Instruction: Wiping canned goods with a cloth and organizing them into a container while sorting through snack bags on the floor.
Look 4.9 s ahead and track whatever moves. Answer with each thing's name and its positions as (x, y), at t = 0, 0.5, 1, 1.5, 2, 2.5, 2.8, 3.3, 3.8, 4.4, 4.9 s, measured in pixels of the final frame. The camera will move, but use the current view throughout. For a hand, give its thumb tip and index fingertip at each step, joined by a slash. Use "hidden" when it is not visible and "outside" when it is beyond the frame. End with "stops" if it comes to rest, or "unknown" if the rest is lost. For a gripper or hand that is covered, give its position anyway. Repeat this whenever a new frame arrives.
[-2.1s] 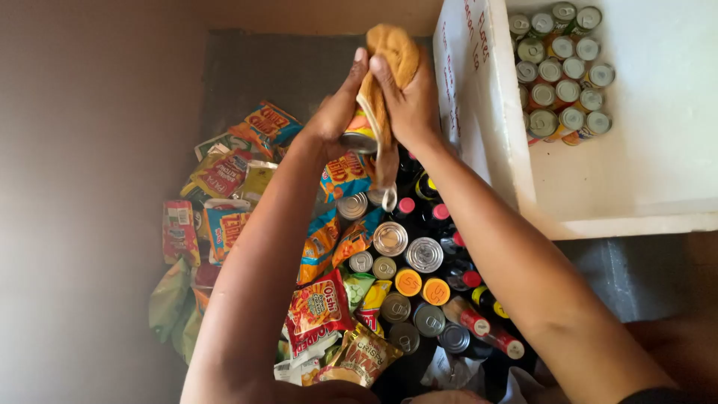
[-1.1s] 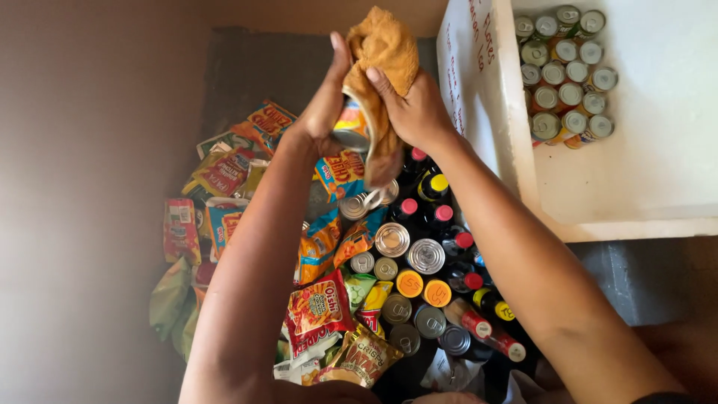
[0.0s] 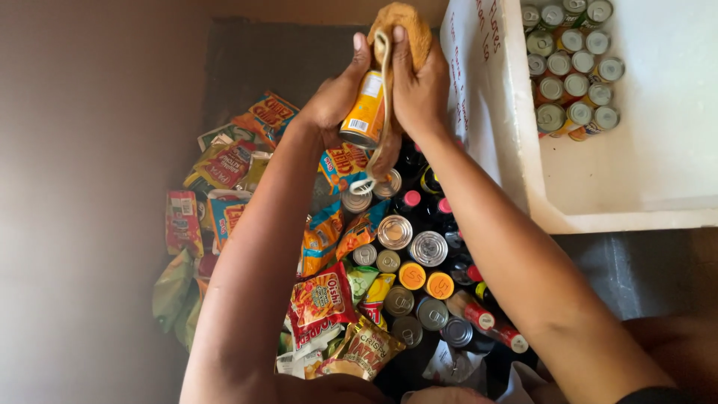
orange cloth: (398, 54) (392, 81) (378, 160) (398, 211) (421, 227) stops
yellow-orange can: (365, 110) (356, 92) (369, 91) (377, 86) (556, 65) (540, 142) (500, 157) (487, 159) (485, 162) (509, 153) hidden
left hand: (360, 41)/(394, 76) (346, 30)/(357, 45) (376, 37)/(361, 33) (401, 34)/(386, 19) (575, 39)/(557, 1) (610, 79)/(614, 56) (606, 53)/(615, 28) (596, 50)/(604, 25) (589, 62)/(599, 40) (462, 41)/(463, 20) (297, 146)/(293, 143)
right hand: (397, 32)/(393, 31) (387, 63)/(383, 53) (396, 80)/(373, 90) (372, 199)/(380, 181) (533, 96)/(562, 26) (548, 159)/(548, 141) (511, 175)/(502, 147) (495, 179)/(494, 140) (487, 175)/(482, 142) (513, 162)/(516, 126) (402, 142)/(413, 117)

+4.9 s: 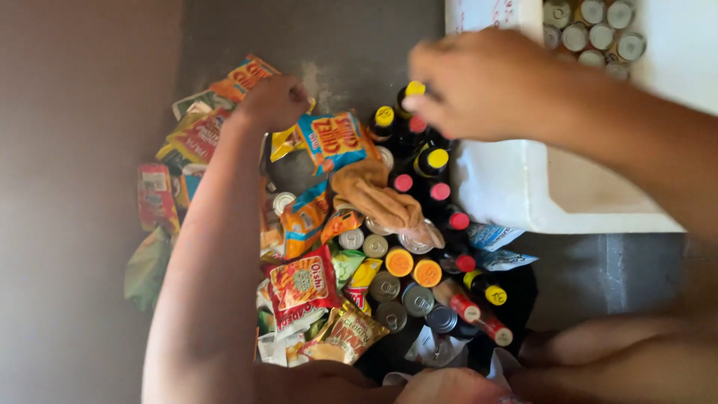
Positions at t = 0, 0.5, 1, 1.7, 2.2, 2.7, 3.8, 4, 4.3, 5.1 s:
orange cloth: (376, 200) (376, 200) (378, 190) (381, 175) (436, 56) outside outside outside outside outside
yellow-orange can: hidden hidden hidden (344, 67) (405, 29) (436, 46) (427, 28) (417, 25) (427, 25) (436, 15)
left hand: (307, 103)/(303, 101) (286, 157)/(288, 164) (274, 165)/(278, 165) (349, 37)/(362, 52) outside outside/(466, 37) outside/(457, 13) outside outside outside
right hand: (416, 107)/(432, 79) (299, 173)/(296, 165) (301, 186)/(297, 170) (380, 174)/(384, 146) (465, 30)/(482, 12) outside outside outside outside outside

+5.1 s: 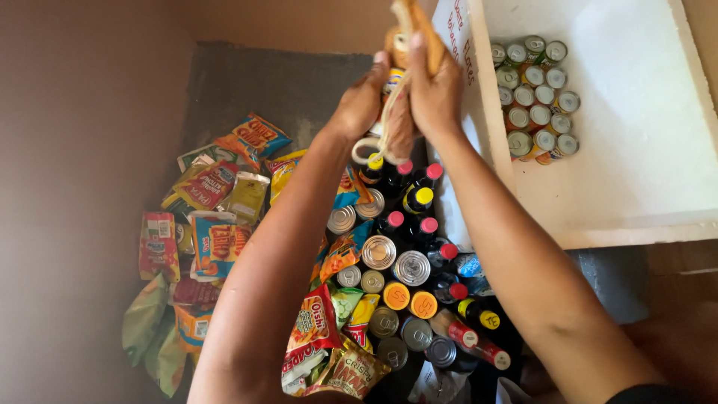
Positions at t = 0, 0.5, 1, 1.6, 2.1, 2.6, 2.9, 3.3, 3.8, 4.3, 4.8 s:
orange cloth: (406, 65) (412, 66) (380, 113) (408, 103) (410, 98) (401, 116) (396, 123) (386, 159) (353, 236) stops
yellow-orange can: (393, 90) (381, 83) (373, 68) (391, 105) (390, 105) (389, 105) (378, 104) (366, 103) (383, 139) (518, 103) (514, 168)
left hand: (381, 54)/(402, 76) (344, 45)/(384, 61) (346, 41)/(385, 63) (375, 58)/(396, 68) (396, 58)/(403, 65) (394, 63)/(390, 58) (404, 66)/(403, 77) (341, 45)/(365, 55) (388, 101)/(404, 91) (526, 50)/(528, 38) (512, 143)/(507, 142)
right hand: (416, 38)/(410, 26) (422, 71)/(417, 53) (385, 117)/(395, 97) (411, 90)/(425, 71) (416, 73)/(408, 65) (419, 82)/(413, 56) (422, 86)/(405, 66) (407, 124)/(414, 94) (362, 177)/(409, 125) (509, 116)/(515, 73) (510, 175)/(513, 144)

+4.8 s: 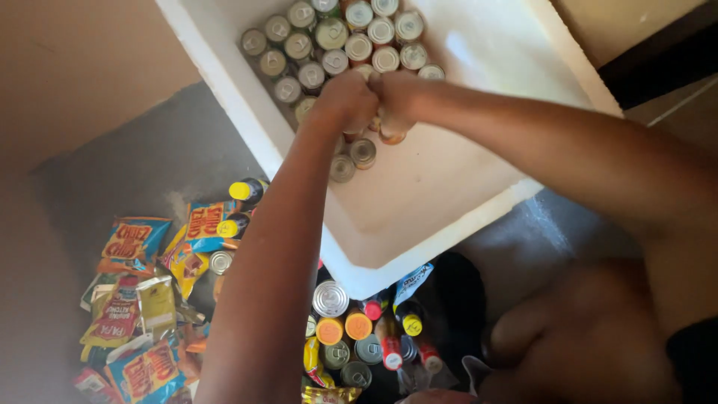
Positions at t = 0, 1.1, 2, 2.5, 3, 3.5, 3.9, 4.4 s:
orange cloth: (256, 300) (256, 300) (256, 300) (256, 300) (254, 296) (11, 327) (54, 269) (85, 272)
yellow-orange can: hidden hidden (221, 254) (183, 254) (157, 246) (162, 229) (167, 212) (163, 212)
right hand: (385, 139)/(375, 96) (378, 107)/(383, 70) (211, 297)/(222, 261) (188, 266)/(184, 238) (266, 270)/(247, 246) (88, 269)/(62, 220) (63, 206)/(86, 179) (90, 194)/(111, 185)

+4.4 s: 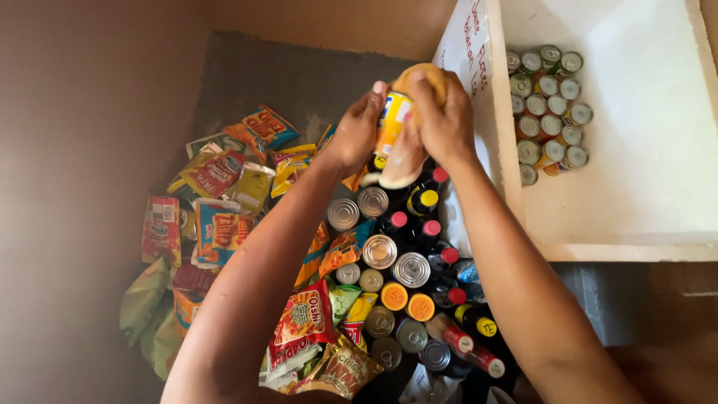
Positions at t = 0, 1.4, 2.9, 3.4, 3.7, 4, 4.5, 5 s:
orange cloth: (413, 112) (419, 113) (428, 104) (428, 100) (397, 117) (428, 104) (437, 99) (417, 103)
yellow-orange can: (392, 123) (396, 113) (404, 119) (400, 114) (397, 113) (394, 112) (403, 142) (389, 132)
left hand: (383, 89)/(408, 102) (399, 79)/(408, 95) (396, 76)/(421, 87) (391, 73)/(413, 94) (363, 73)/(398, 92) (377, 72)/(415, 97) (404, 91)/(428, 97) (382, 69)/(415, 92)
right hand: (425, 74)/(414, 80) (428, 90)/(420, 82) (438, 73)/(432, 72) (441, 79)/(427, 86) (381, 144)/(398, 95) (424, 107)/(432, 85) (432, 75)/(430, 73) (429, 74)/(418, 76)

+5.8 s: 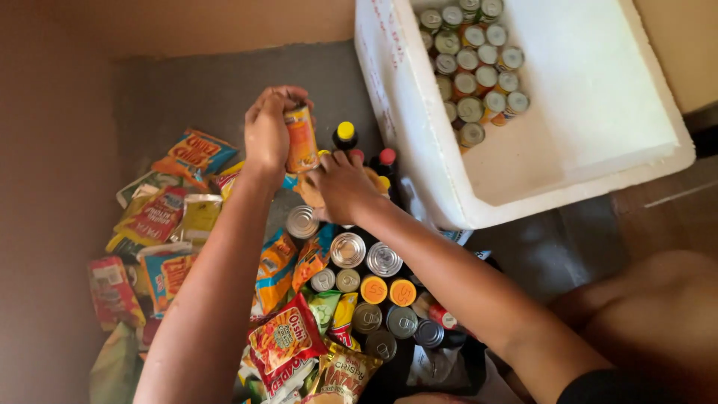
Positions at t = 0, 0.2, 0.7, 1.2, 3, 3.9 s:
orange cloth: (337, 189) (325, 212) (324, 203) (324, 195) stops
yellow-orange can: (300, 139) (310, 136) (483, 30) (495, 139) hidden hidden
orange snack bag with blue stripe: (275, 273) (275, 273) (275, 273) (275, 273) (275, 273) (240, 226)
left hand: (280, 97)/(299, 94) (296, 98)/(313, 94) (472, 11)/outside (485, 129)/(478, 119) (273, 122)/(270, 125) (246, 189)/(236, 198)
right hand: (316, 214)/(312, 175) (318, 203)/(336, 177) (486, 63)/(482, 13) (496, 144)/(497, 128) unknown

